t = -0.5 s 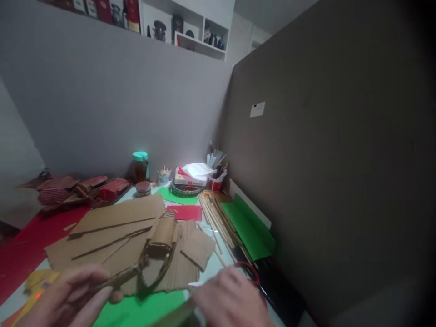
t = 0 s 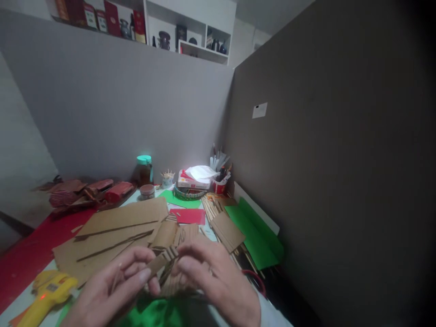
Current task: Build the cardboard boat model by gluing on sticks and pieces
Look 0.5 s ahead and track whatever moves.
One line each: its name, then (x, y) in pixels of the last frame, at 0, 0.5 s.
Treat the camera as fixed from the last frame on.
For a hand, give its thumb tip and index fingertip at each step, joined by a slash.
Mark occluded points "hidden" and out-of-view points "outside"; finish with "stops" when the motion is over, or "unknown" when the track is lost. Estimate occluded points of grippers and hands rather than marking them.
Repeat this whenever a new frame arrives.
narrow cardboard strip: (161, 262) (165, 292)
right hand: (178, 257)/(173, 266) (170, 277)/(176, 302)

